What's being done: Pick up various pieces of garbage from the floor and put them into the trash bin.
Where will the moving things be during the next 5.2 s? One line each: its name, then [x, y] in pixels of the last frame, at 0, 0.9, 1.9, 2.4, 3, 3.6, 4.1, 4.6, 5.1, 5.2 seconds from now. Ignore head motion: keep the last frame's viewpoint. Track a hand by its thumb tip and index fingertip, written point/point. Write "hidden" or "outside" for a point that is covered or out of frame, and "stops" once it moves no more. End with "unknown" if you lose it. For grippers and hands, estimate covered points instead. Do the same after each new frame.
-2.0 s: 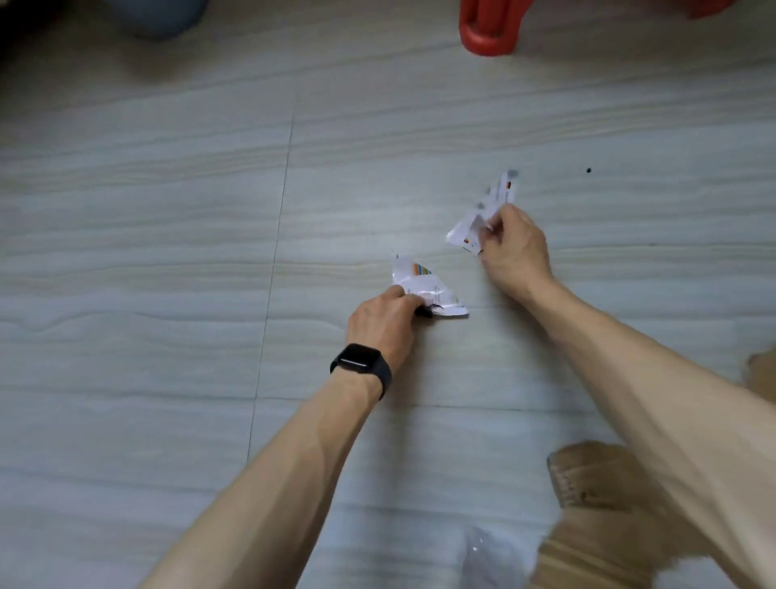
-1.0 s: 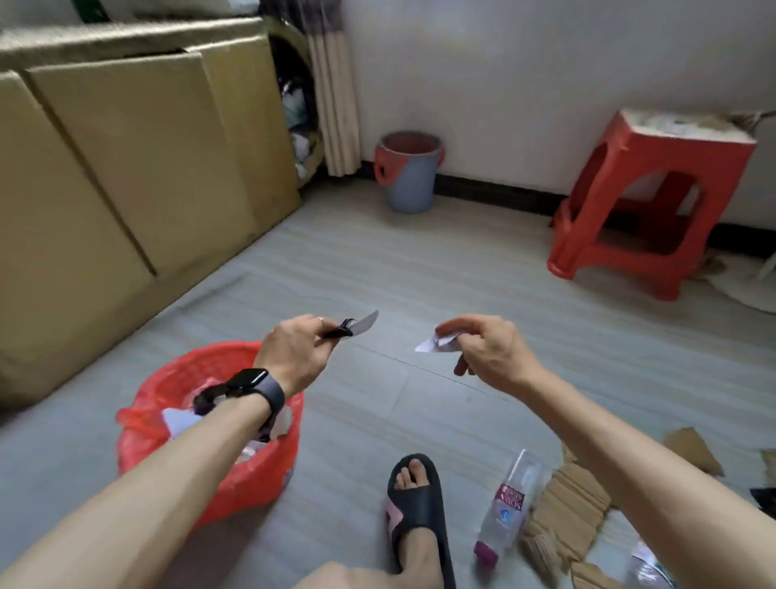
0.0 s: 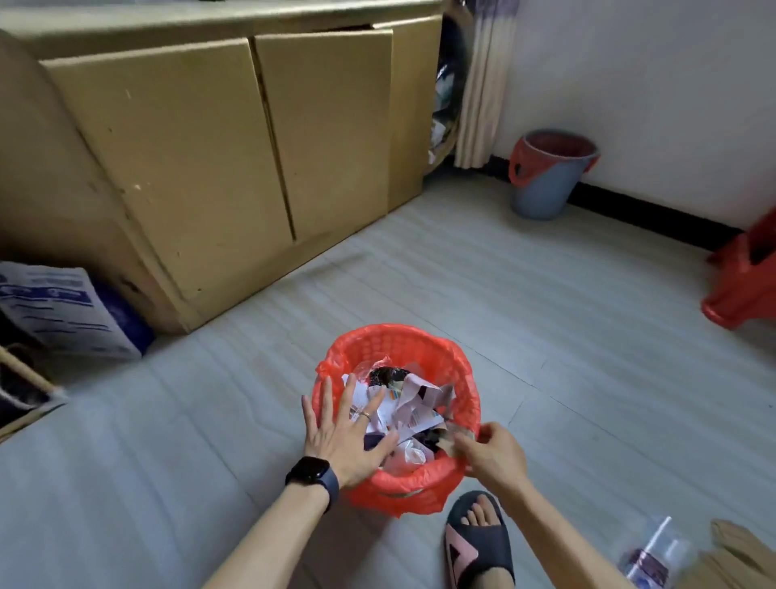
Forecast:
trash basket with red liner: [398, 415] [507, 453] [546, 439] stops
left hand: [395, 434]/[385, 389] [590, 491]/[576, 440] outside outside outside outside outside outside outside outside
right hand: [451, 435]/[465, 443] [636, 517]/[647, 520] unknown

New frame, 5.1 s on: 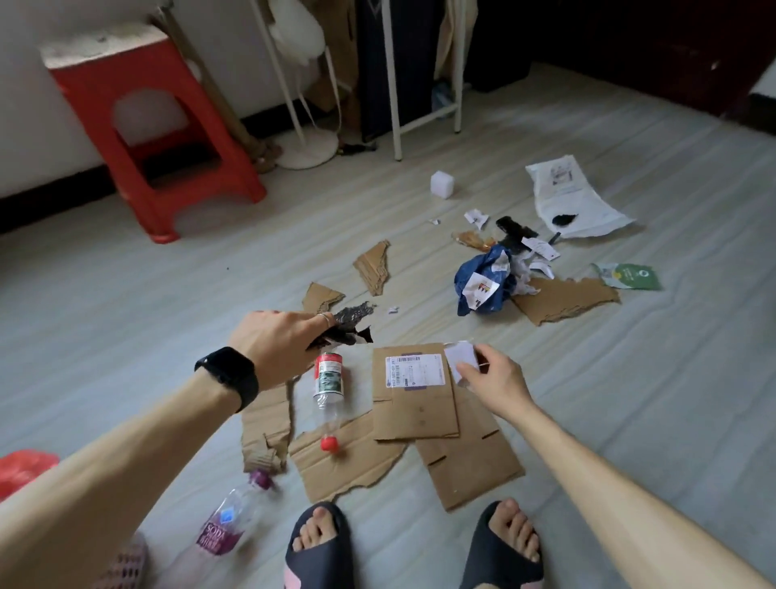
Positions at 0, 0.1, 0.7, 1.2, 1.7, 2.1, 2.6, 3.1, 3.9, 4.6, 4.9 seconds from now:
black and orange snack bag: [344, 325] [294, 314] outside outside [242, 328] [216, 401] [234, 405] [241, 409] [220, 364] outside outside
small folded white paper: [461, 359] [415, 339] outside hidden hidden hidden hidden hidden hidden hidden hidden
white paper slip: [461, 356] [414, 333] outside hidden hidden hidden hidden hidden hidden hidden hidden
left hand: [326, 337]/[331, 319] [270, 330]/[277, 307] outside outside [243, 309]/[250, 267] [226, 341]/[230, 320] [220, 336]/[219, 305] [215, 332]/[215, 313] [237, 301]/[242, 310] outside outside
right hand: [462, 363]/[462, 358] [411, 342]/[415, 337] outside outside [295, 286]/[285, 268] [242, 333]/[245, 314] [263, 329]/[243, 332] [264, 332]/[253, 291] [265, 324]/[254, 306] [177, 397]/[187, 372] [16, 535]/[45, 485]

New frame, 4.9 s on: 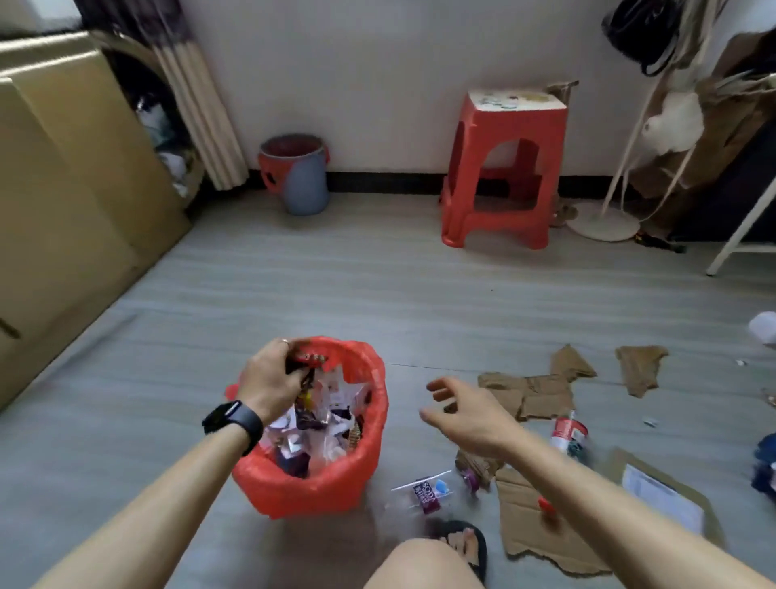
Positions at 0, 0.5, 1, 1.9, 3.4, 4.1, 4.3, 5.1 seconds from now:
black and orange snack bag: [308, 383] [327, 413] [339, 420] [346, 391] stops
crumpled blue plastic bag: [765, 465] [765, 465] [765, 465] [765, 465] [727, 474] [475, 365] [437, 366] [641, 340]
white card with small pictures: outside outside outside outside [719, 514] [491, 418] [462, 415] [617, 341]
left hand: [308, 369]/[311, 347] [345, 432]/[334, 395] [358, 427]/[342, 400] [582, 385]/[581, 356] [641, 409]/[644, 415] [360, 369]/[362, 365] [336, 382]/[325, 368] [599, 298]/[591, 291]
right hand: [420, 409]/[426, 387] [349, 428]/[374, 368] [355, 427]/[378, 377] [683, 394]/[690, 359] [734, 469]/[743, 468] [494, 384]/[486, 335] [450, 382]/[447, 332] [704, 338]/[728, 371]

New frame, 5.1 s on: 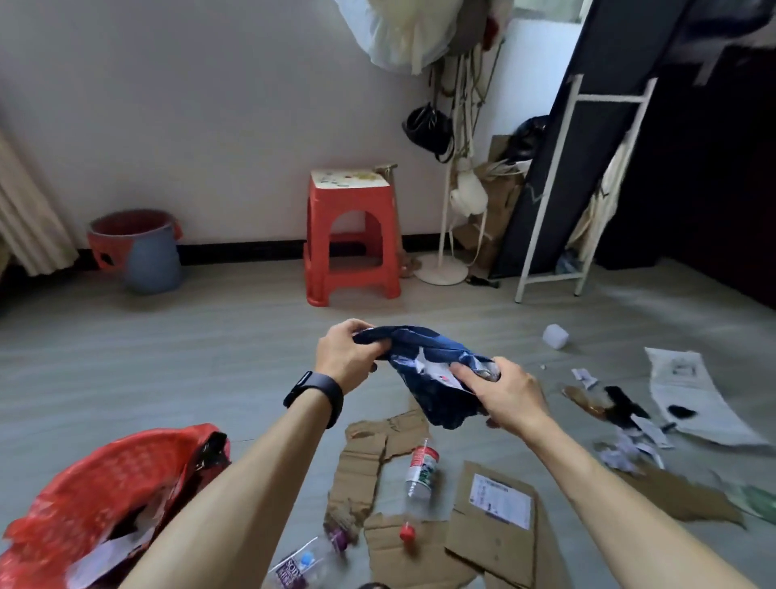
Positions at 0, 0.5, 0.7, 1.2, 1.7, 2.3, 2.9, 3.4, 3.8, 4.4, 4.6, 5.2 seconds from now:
crumpled blue plastic bag: [430, 370] [431, 414] [453, 420] [468, 437] [463, 426] [365, 408] [266, 405] [122, 497] [157, 502] [178, 532] [164, 525] [145, 543]
white card with small pictures: [439, 372] [352, 570] stops
left hand: [386, 343]/[381, 339] [442, 378]/[443, 368] [447, 371]/[453, 358] [448, 397]/[445, 374] [447, 372]/[445, 369] [318, 396]/[333, 375] [249, 389]/[239, 369] [132, 474]/[118, 444] [190, 509]/[168, 476] [174, 561]/[173, 503] [174, 553]/[166, 495] [276, 426]/[280, 402]
right hand: [452, 362]/[479, 384] [451, 408]/[453, 357] [469, 384]/[464, 379] [479, 383]/[460, 379] [475, 395]/[460, 382] [373, 395]/[366, 375] [259, 414]/[272, 398] [162, 477]/[169, 455] [191, 508]/[194, 466] unknown

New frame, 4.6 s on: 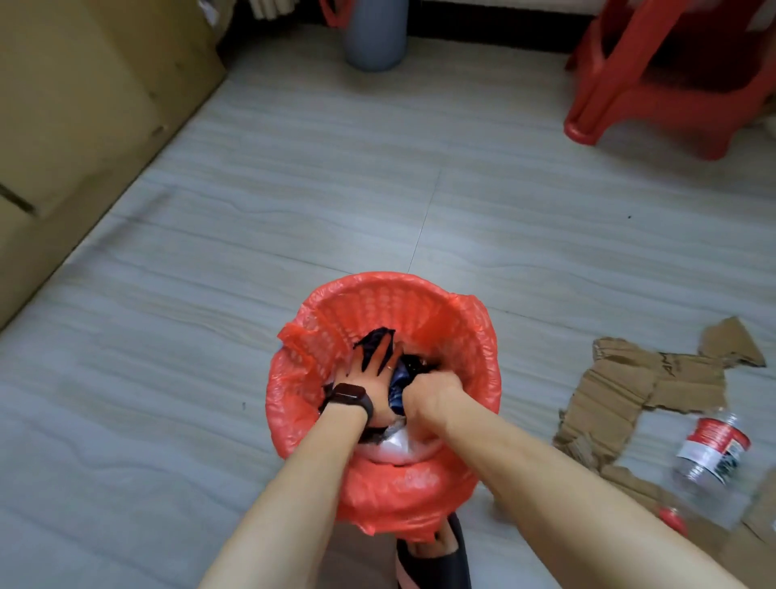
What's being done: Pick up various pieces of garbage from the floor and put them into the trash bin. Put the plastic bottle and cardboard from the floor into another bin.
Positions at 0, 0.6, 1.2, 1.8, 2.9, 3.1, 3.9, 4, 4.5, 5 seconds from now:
crumpled blue plastic bag: [398, 379] [411, 434] stops
white card with small pictures: [586, 519] [586, 519] [586, 519] [614, 486] [444, 407] [444, 407] [444, 407] [444, 407] hidden hidden
clear bottle with purple cap: [521, 496] [521, 496] [521, 496] [521, 496] [521, 496] [521, 496] [581, 450] [586, 426] [547, 358] outside
wide torn cardboard piece: [649, 504] [649, 504] [649, 504] [632, 527] [666, 562] [667, 565] [731, 526] [731, 500] [601, 410] outside
creased cardboard strip: [603, 410] [603, 410] [603, 410] [603, 410] [603, 410] [603, 410] [603, 410] [603, 410] [600, 445] outside
left hand: [403, 408]/[397, 342] [690, 412]/[673, 352] [628, 532]/[626, 494] [619, 477]/[621, 480] [505, 364]/[506, 337] [591, 430]/[598, 412] [612, 447]/[586, 407] [619, 418]/[587, 378] [578, 347]/[549, 322] outside/[741, 9]
right hand: [419, 420]/[418, 407] outside outside [662, 588]/[678, 583] [634, 560]/[621, 498] [636, 554]/[622, 497] [770, 500]/[763, 501] outside/[760, 480] [619, 394]/[639, 395] outside

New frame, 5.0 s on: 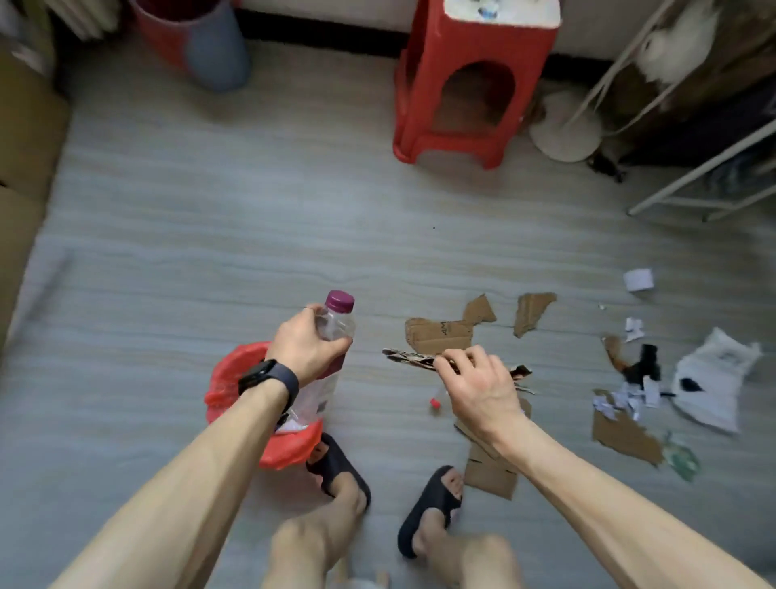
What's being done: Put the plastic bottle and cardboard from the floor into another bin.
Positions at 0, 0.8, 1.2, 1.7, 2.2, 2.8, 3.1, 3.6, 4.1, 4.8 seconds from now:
clear bottle with purple cap: [323, 358] outside outside outside outside hidden hidden hidden hidden hidden
wide torn cardboard piece: [451, 363] outside outside outside outside hidden hidden hidden hidden hidden
creased cardboard strip: [451, 367] outside outside outside outside hidden hidden hidden hidden hidden
torn cardboard with black lettering: [439, 334] [439, 334] [439, 334] [439, 334] [439, 334] [439, 334] [439, 334] [439, 334] [440, 334] [460, 339]
left hand: [348, 337]/[325, 314] outside outside outside outside outside [414, 17]/[422, 32] [502, 245]/[505, 253] [492, 306]/[500, 319] [502, 309]/[503, 307]
right hand: [466, 379]/[450, 362] outside outside outside outside outside [426, 61]/[441, 63] [479, 304]/[485, 320] [463, 332]/[460, 355] [481, 346]/[481, 352]

